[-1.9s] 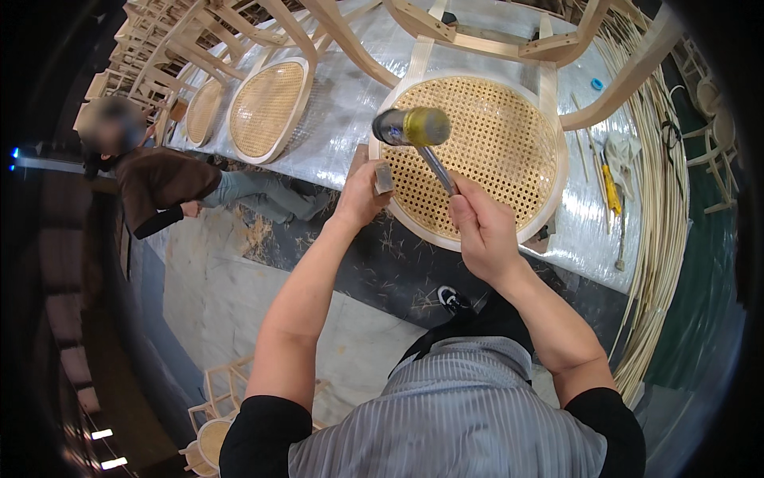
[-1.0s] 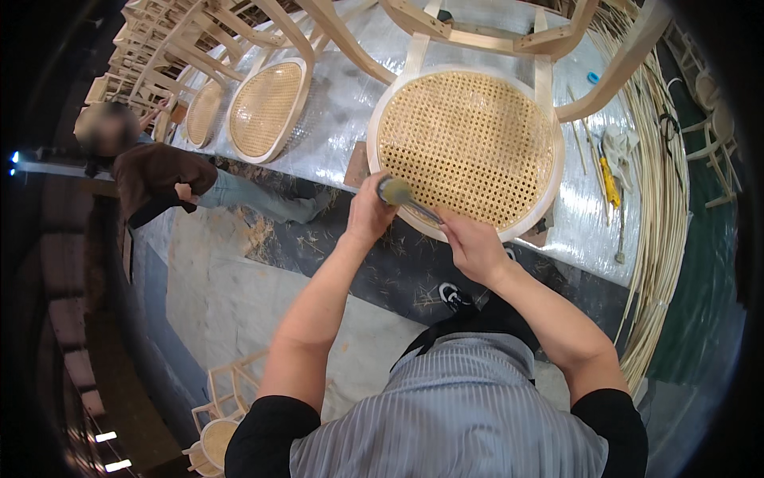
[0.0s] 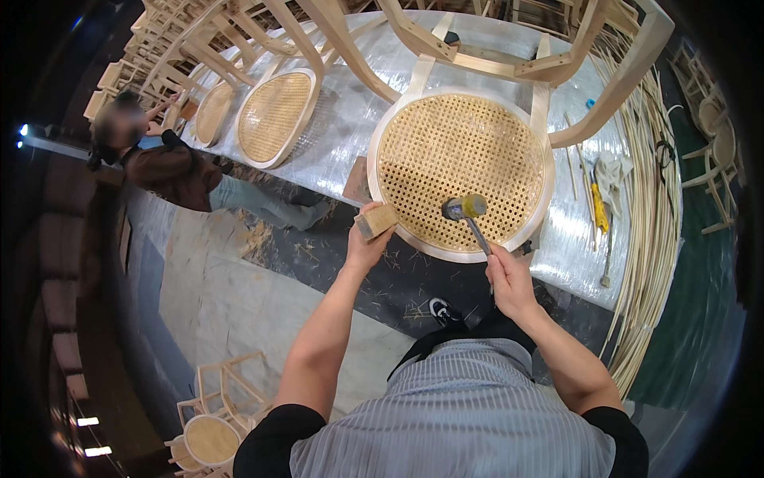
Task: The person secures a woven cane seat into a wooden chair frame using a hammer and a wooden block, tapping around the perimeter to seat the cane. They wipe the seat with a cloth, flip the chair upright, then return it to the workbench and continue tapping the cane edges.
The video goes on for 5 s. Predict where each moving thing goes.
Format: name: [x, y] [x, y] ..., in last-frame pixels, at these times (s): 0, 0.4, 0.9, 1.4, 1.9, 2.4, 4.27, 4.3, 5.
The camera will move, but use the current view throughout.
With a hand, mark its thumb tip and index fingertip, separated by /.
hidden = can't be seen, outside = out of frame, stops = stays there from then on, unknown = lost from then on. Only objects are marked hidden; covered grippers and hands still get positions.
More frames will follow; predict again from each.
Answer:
yellow and black headed mallet: [466, 212] [436, 176] [411, 201] [394, 197] [401, 218] [396, 203] [427, 249] stops
small wooden block: [377, 221] [384, 221] [386, 224] [391, 225] [395, 235] [397, 233] hidden hidden hidden
left hand: [396, 225]/[383, 203] [398, 226]/[382, 205] [403, 226]/[385, 208] [408, 228]/[390, 212] [407, 233]/[396, 219] [411, 232]/[396, 221] [438, 251]/[423, 242] [439, 251]/[425, 243] [444, 248]/[427, 239]
right hand: [489, 258]/[481, 244] [483, 234]/[469, 210] [455, 222]/[438, 199] [457, 221]/[439, 201] [460, 228]/[441, 210] [461, 225]/[442, 207] [476, 247]/[448, 231] [480, 246]/[453, 232] [496, 241]/[470, 233]

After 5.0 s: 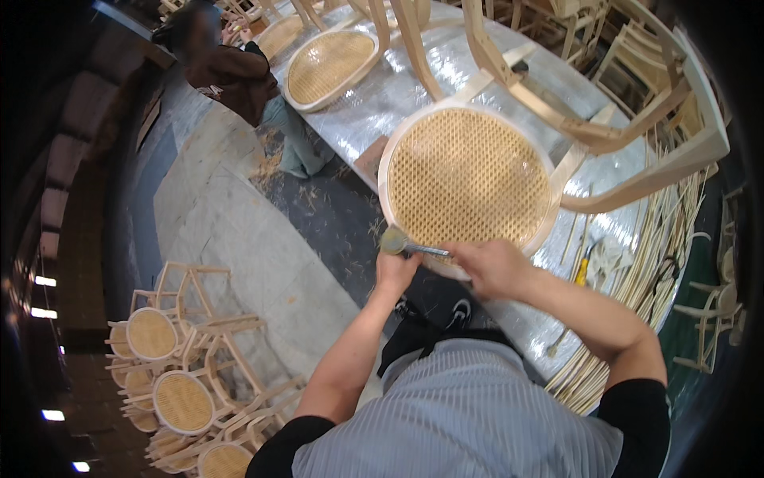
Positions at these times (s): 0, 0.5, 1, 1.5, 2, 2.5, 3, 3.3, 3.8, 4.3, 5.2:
yellow and black headed mallet: [398, 243] [402, 240] [410, 211] [414, 248] [457, 198] [442, 220] [434, 257] [456, 213] [446, 250] [468, 221] [469, 206]
small wooden block: hidden [408, 255] [409, 250] [420, 260] [429, 259] [429, 261] [440, 270] [440, 259] [441, 260] [443, 258] [436, 85]
left hand: [421, 249]/[410, 234] [426, 253]/[412, 238] [433, 254]/[417, 237] [435, 260]/[423, 244] [449, 266]/[432, 248] [456, 265]/[436, 249] [458, 264]/[438, 254] [466, 267]/[447, 257] [466, 265]/[447, 251] [466, 265]/[442, 252] [441, 100]/[452, 78]
right hand: [462, 264]/[442, 245] [461, 259]/[444, 240] [470, 256]/[454, 237] [476, 273]/[460, 258] [507, 249]/[496, 232] [495, 270]/[483, 245] [501, 273]/[486, 258] [512, 257]/[500, 238] [512, 279]/[495, 258] [518, 268]/[508, 250] [457, 254]/[456, 244]

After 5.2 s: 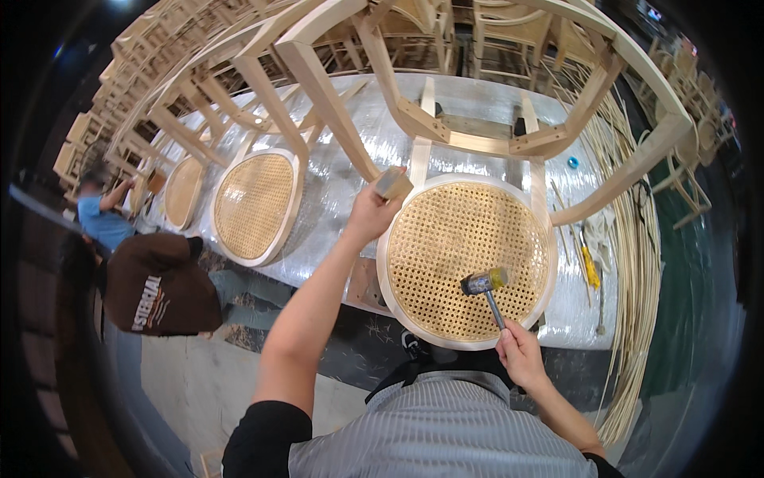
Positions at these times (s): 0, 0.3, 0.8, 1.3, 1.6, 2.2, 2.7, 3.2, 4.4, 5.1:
yellow and black headed mallet: [486, 284] [491, 302] [488, 293] [504, 172] [464, 153] [496, 165] [480, 150] [481, 155] [462, 156] [458, 175]
small wooden block: [393, 184] [428, 171] [435, 173] [431, 173] [434, 178] [430, 165] [434, 170] [425, 172] [417, 184] [412, 191]
left hand: [406, 199]/[403, 169] [424, 192]/[433, 163] [427, 193]/[442, 167] [426, 193]/[437, 169] [430, 193]/[439, 167] [430, 183]/[440, 157] [434, 187]/[445, 166] [421, 189]/[434, 169] [414, 202]/[426, 179] [410, 212]/[419, 189]
right hand: [503, 331]/[494, 321] [495, 349]/[489, 336] [487, 341]/[483, 327] [500, 250]/[501, 224] [490, 212]/[488, 193] [501, 227]/[502, 209] [491, 218]/[491, 196] [493, 217]/[493, 196] [473, 224]/[476, 200] [456, 236]/[462, 206]

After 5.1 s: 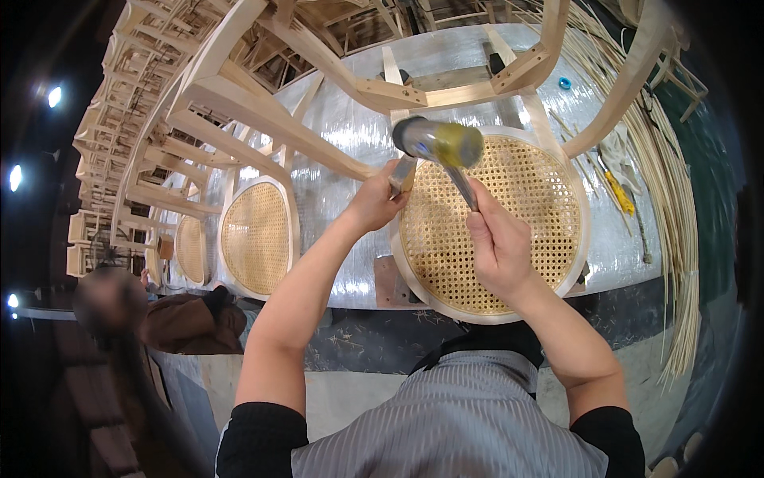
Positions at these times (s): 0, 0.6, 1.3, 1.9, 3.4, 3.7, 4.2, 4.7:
yellow and black headed mallet: [439, 145] [435, 166] [424, 199] [442, 210] [445, 268] [439, 280] [448, 298] [469, 328]
small wooden block: [402, 174] [400, 192] [391, 225] [391, 239] [405, 274] [409, 279] [417, 288] [421, 293]
left hand: [409, 197]/[409, 169] [406, 209]/[406, 190] [402, 242]/[399, 212] [405, 255]/[396, 225] [423, 282]/[407, 260] [424, 288]/[408, 266] [433, 286]/[416, 265] [432, 293]/[419, 272]
right hand: [462, 215]/[457, 179] [463, 233]/[456, 198] [469, 255]/[462, 229] [481, 268]/[476, 243] [496, 312]/[488, 287] [495, 331]/[487, 304] [502, 325]/[493, 304] [511, 343]/[506, 321]

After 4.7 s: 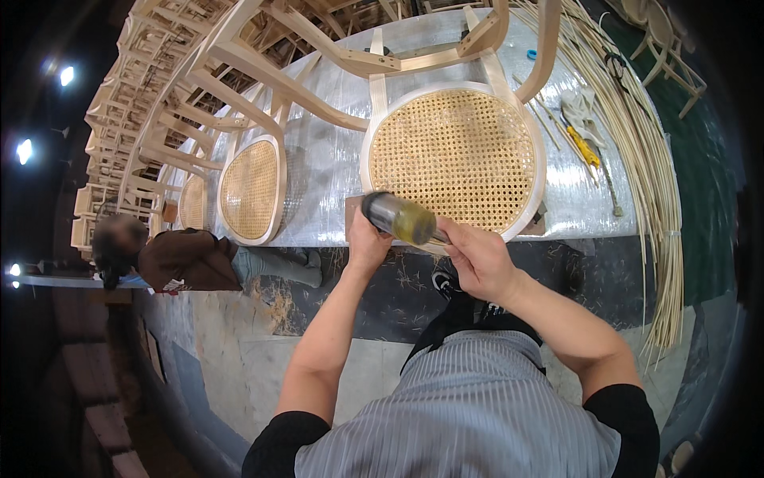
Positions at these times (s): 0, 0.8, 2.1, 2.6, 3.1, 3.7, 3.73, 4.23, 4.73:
yellow and black headed mallet: [400, 219] [395, 202] [408, 233] [409, 227] [436, 239] [456, 252] [466, 242] [507, 242] [560, 281]
small wooden block: [381, 220] [388, 228] hidden [406, 249] [431, 253] [444, 257] [449, 254] [447, 241] [453, 212]
left hand: [394, 224]/[381, 203] [405, 228]/[391, 209] [421, 242]/[410, 229] [427, 246]/[408, 226] [450, 248]/[429, 233] [466, 252]/[443, 240] [469, 252]/[445, 239] [473, 248]/[448, 234] [461, 217]/[457, 191]
right hand: [446, 243]/[433, 213] [455, 241]/[444, 213] [473, 267]/[459, 235] [469, 264]/[456, 237] [490, 265]/[478, 239] [511, 276]/[500, 248] [514, 276]/[503, 247] [536, 288]/[536, 262] [534, 324]/[545, 308]

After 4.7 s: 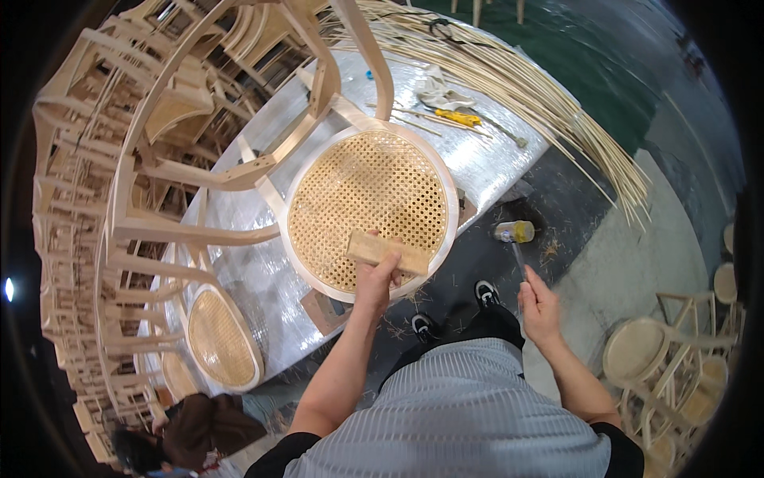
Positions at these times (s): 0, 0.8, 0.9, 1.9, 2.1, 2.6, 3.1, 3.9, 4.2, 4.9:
yellow and black headed mallet: [514, 235] [499, 288] [492, 284] [494, 214] [493, 207] [405, 173] [418, 125] [380, 145] [383, 143] [344, 103]
small wooden block: [388, 253] [437, 213] [437, 213] [403, 170] [411, 162] [404, 157] [398, 153] [400, 158] [402, 156] [374, 139]
left hand: [397, 253]/[379, 234] [446, 227]/[445, 197] [445, 227]/[445, 197] [424, 183]/[407, 155] [427, 172]/[412, 144] [437, 175]/[423, 146] [417, 162]/[397, 138] [420, 153]/[399, 131] [420, 151]/[398, 130] [397, 137]/[371, 129]
right hand: [521, 285]/[520, 266] [494, 340]/[503, 318] [491, 337]/[501, 314] [506, 280]/[511, 251] [508, 269]/[512, 241] [464, 210]/[447, 174] [471, 184]/[457, 150] [449, 166]/[429, 142] [449, 157]/[430, 135] [414, 115]/[377, 88]

